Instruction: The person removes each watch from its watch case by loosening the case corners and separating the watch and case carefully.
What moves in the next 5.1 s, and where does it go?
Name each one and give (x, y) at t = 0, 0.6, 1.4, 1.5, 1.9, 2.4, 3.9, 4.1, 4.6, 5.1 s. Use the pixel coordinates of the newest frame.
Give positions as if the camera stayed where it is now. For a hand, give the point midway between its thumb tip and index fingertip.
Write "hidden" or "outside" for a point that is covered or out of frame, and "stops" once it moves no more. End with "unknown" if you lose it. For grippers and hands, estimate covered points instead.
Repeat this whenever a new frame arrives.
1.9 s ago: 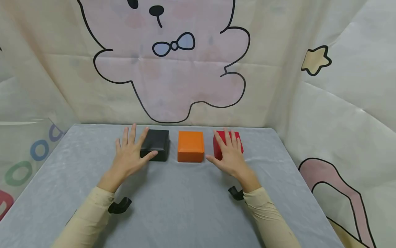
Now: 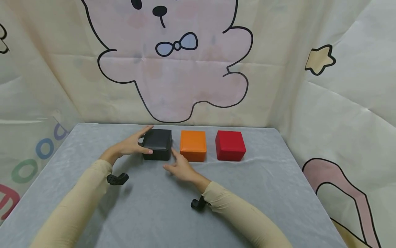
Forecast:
left hand: (155, 137) (154, 140) (153, 140) (153, 139) (153, 138) (154, 136) (154, 125) (151, 121) (147, 115) (147, 119)
right hand: (169, 156) (168, 150) stops

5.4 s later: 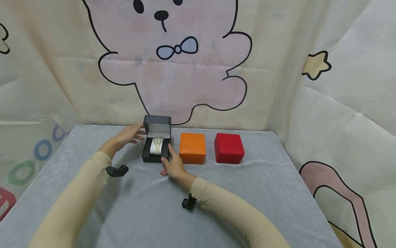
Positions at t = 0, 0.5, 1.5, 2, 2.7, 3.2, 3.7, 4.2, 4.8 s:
left hand: (145, 124) (145, 135) (157, 145) (157, 146) (156, 146) (157, 146) (156, 145) (154, 142) (151, 146)

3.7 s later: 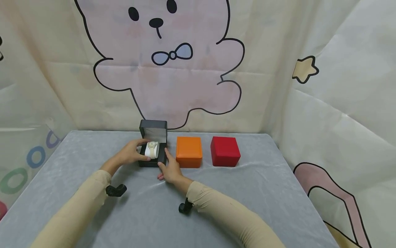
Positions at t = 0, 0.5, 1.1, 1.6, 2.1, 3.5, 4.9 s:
cream wristwatch: (153, 148) (151, 145) (148, 149) (147, 151) (148, 155) (156, 166) (162, 170)
white watch cushion: (152, 150) (150, 147) (147, 151) (146, 153) (147, 158) (155, 168) (160, 172)
left hand: (152, 150) (150, 146) (148, 150) (146, 153) (147, 157) (155, 167) (160, 173)
right hand: (164, 156) (164, 155) (164, 154) (164, 155) (164, 157) (158, 166) (160, 175)

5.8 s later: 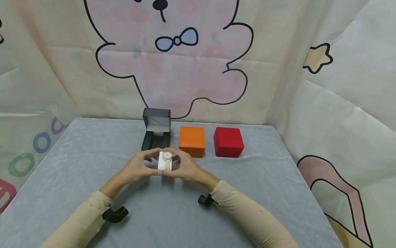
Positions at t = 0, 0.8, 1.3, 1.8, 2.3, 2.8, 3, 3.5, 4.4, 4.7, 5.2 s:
cream wristwatch: (167, 159) (168, 162) (169, 164) (171, 163) (170, 160) (170, 153) (173, 155) stops
white watch cushion: (165, 161) (163, 164) (163, 166) (164, 165) (164, 163) (164, 157) (166, 158) (168, 158) (166, 150) stops
left hand: (166, 162) (164, 163) (165, 165) (166, 165) (166, 163) (165, 158) (167, 159) (168, 158) (165, 151) stops
right hand: (164, 163) (165, 167) (166, 168) (168, 169) (167, 165) (168, 156) (170, 151) (174, 152) (176, 145) (176, 150) (174, 150)

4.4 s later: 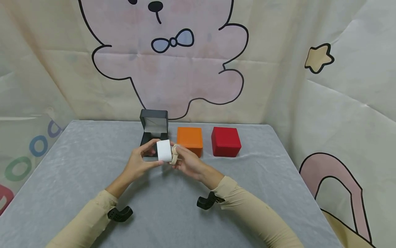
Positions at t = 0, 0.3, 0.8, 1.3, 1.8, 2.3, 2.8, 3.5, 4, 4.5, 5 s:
cream wristwatch: (174, 154) (173, 157) (172, 154) (175, 154) (177, 156) (176, 160) (172, 164) (168, 173) (168, 177) stops
white watch cushion: (164, 151) (163, 150) (164, 149) (164, 150) (156, 153) (153, 153) (150, 147) (150, 146) (153, 145) (153, 142) (151, 141)
left hand: (163, 152) (161, 151) (163, 149) (163, 150) (155, 152) (153, 152) (149, 148) (149, 145) (152, 144) (152, 142) (151, 140)
right hand: (174, 146) (174, 151) (172, 150) (176, 148) (179, 154) (176, 158) (173, 163) (168, 172) (169, 177) stops

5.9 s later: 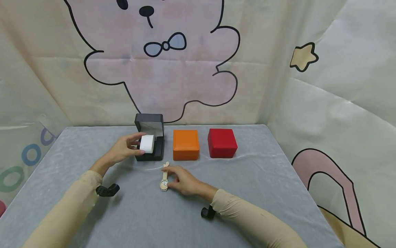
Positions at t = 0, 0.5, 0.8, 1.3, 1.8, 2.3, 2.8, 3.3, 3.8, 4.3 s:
left hand: (147, 143) (148, 142) (149, 142) (149, 143) (149, 144) (150, 145) (149, 145) (150, 141) (149, 139) (157, 141)
right hand: (165, 178) (167, 176) (170, 174) (172, 173) (175, 171) (179, 170) (180, 170) (185, 167) (193, 162) (200, 158)

